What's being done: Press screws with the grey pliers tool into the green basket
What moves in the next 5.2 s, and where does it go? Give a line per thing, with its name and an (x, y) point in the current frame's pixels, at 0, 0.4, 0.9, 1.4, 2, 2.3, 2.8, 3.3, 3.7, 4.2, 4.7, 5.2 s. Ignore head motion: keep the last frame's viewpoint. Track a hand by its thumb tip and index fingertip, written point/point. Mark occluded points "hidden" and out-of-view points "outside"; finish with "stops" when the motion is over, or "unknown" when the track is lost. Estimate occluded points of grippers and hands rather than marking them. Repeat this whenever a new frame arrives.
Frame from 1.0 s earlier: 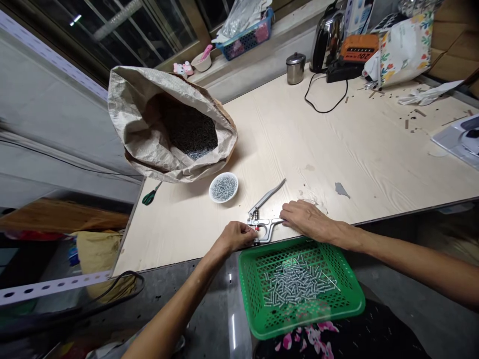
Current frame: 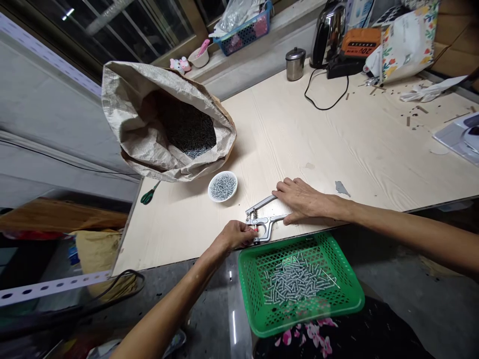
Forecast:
grey metal pliers: (265, 217) (276, 213) (278, 212) (275, 214) (262, 216) (258, 209) stops
left hand: (261, 234)/(250, 242) (281, 223)/(278, 197) (283, 214)/(277, 214) (280, 218)/(273, 199) (258, 230)/(251, 236) (238, 230)/(239, 235) (221, 196)/(220, 200) (221, 192)/(222, 197) (248, 220)/(247, 226) (253, 221)/(248, 234) (256, 223)/(249, 233) (271, 240)/(278, 238)
right hand: (284, 221)/(280, 201) (288, 224)/(281, 204) (284, 211)/(287, 213) (288, 220)/(279, 203) (276, 215)/(279, 216) (273, 205)/(275, 209) (271, 206)/(274, 209) (271, 205)/(274, 208) (272, 206)/(273, 207) (272, 204)/(275, 207) (271, 204)/(274, 206) (261, 178)/(260, 187)

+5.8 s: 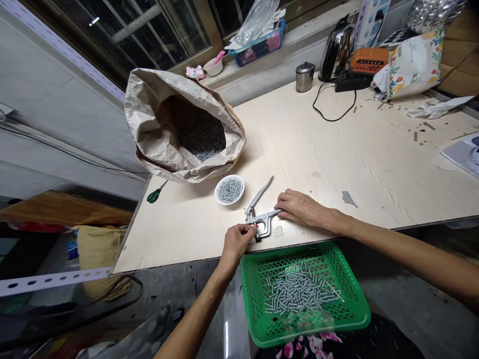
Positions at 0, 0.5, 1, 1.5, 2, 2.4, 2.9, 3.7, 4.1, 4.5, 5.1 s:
grey metal pliers: (263, 214) (264, 216) (264, 218) (266, 222) (267, 221) (278, 214) (281, 209) (262, 213) stops
left hand: (258, 228)/(256, 235) (260, 232)/(253, 239) (261, 234)/(257, 240) (263, 236)/(255, 244) (261, 233)/(256, 242) (280, 221)/(279, 197) (284, 213)/(281, 206) (243, 227)/(245, 228) (232, 206)/(235, 207) (232, 197)/(234, 197) (233, 199)/(232, 202)
right hand: (278, 214)/(278, 213) (280, 223)/(264, 194) (279, 223)/(268, 196) (279, 225)/(274, 201) (281, 223)/(281, 206) (294, 225)/(286, 206) (288, 212)/(285, 205) (274, 214)/(277, 215) (274, 212)/(277, 213) stops

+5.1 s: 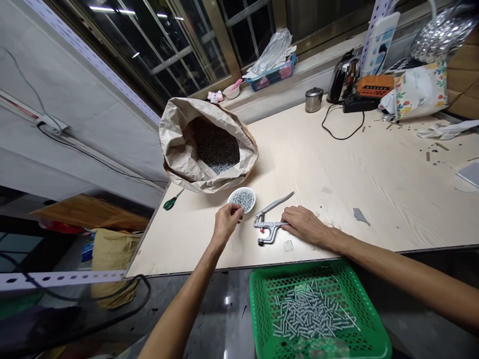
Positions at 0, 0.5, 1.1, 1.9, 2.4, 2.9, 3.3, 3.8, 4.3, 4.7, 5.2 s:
grey metal pliers: (271, 222) (269, 225) (269, 225) (270, 224) (271, 227) (274, 228) (274, 229) (287, 226) (282, 230) (271, 231) (272, 222)
small silver screw: (242, 208) (254, 206) (234, 202) (260, 236) (261, 241) (263, 244) (263, 246) (263, 247) (264, 248) (264, 249) hidden
left hand: (245, 210)/(244, 212) (260, 207)/(257, 209) (238, 201)/(236, 203) (263, 235)/(261, 240) (269, 241)/(260, 246) (271, 245)/(263, 249) (271, 246)/(262, 253) (289, 233)/(286, 217) (278, 228)/(274, 214) (263, 247)/(258, 254) (250, 227)/(250, 229)
right hand: (282, 225)/(283, 224) (257, 205)/(257, 208) (242, 191)/(240, 189) (294, 225)/(294, 232) (294, 226)/(294, 234) (291, 238)/(280, 208) (291, 233)/(286, 217) (300, 233)/(295, 219) (297, 238)/(286, 212) (288, 229)/(287, 231) (289, 217)/(288, 220)

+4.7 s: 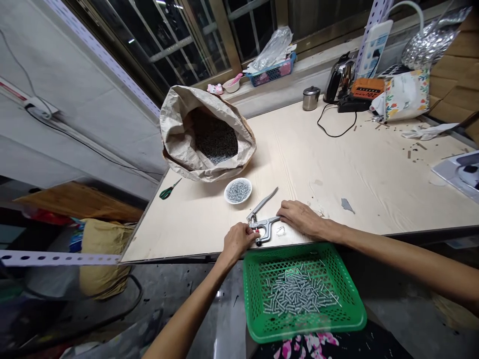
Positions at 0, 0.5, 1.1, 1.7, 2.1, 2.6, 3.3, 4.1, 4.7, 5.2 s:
grey metal pliers: (265, 217) (267, 209) (264, 207) (264, 207) (267, 207) (268, 208) (269, 210) (271, 207) (270, 207) (269, 214)
small silver screw: hidden hidden hidden (246, 207) (257, 220) (258, 221) (259, 225) (259, 224) (259, 223) (258, 227)
left hand: (257, 233)/(252, 239) (246, 213)/(246, 215) (238, 187)/(235, 189) (248, 207)/(249, 206) (257, 218)/(257, 220) (259, 216)/(257, 222) (264, 225)/(260, 231) (253, 226)/(256, 228) (262, 220)/(258, 225) (266, 228)/(255, 233)
right hand: (281, 217)/(280, 218) (283, 206)/(281, 209) (281, 206)/(281, 209) (281, 204)/(282, 209) (285, 207)/(287, 213) (284, 207)/(286, 213) (286, 209)/(287, 215) (289, 207)/(290, 215) (289, 210)/(290, 218) (287, 216)/(288, 223)

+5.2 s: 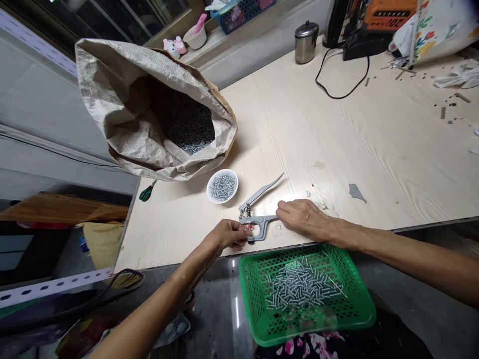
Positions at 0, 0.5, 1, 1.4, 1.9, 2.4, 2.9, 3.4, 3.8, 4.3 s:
grey metal pliers: (260, 215) (261, 220) (263, 221) (262, 222) (276, 214) (276, 214) (262, 224) (258, 217) (256, 214) (256, 214)
left hand: (259, 233)/(246, 238) (260, 239)/(250, 244) (260, 241)/(252, 244) (260, 240)/(250, 246) (280, 223)/(279, 203) (281, 216)/(276, 219) (248, 216)/(247, 209) (252, 234)/(246, 241) (245, 223)/(241, 236) (231, 216)/(234, 216)
right hand: (282, 214)/(284, 220) (282, 217)/(285, 222) (285, 226)/(272, 195) (286, 221)/(279, 201) (286, 222)/(282, 208) (280, 210)/(285, 214) (285, 233)/(273, 211) (270, 219)/(274, 219) (268, 216)/(272, 217) (268, 214)/(272, 218)

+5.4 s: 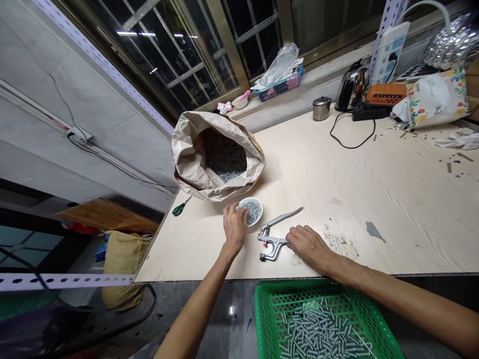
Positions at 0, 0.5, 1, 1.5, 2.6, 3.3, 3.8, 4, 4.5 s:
grey metal pliers: (276, 237) (277, 237) (277, 238) (277, 238) (277, 245) (278, 247) (285, 244) (288, 242) (288, 241)
left hand: (246, 211)/(249, 210) (250, 213)/(253, 214) (239, 221)/(245, 219) (247, 250)/(249, 252) (274, 262)/(265, 266) (274, 264)/(267, 269) (288, 256)/(282, 232) (289, 252)/(287, 229) (289, 246)/(286, 240)
right hand: (290, 239)/(292, 243) (290, 238)/(292, 243) (289, 238)/(292, 243) (290, 239)/(293, 245) (289, 242)/(293, 247) (295, 256)/(282, 226) (291, 252)/(286, 236) (294, 254)/(288, 236) (294, 243)/(295, 238)

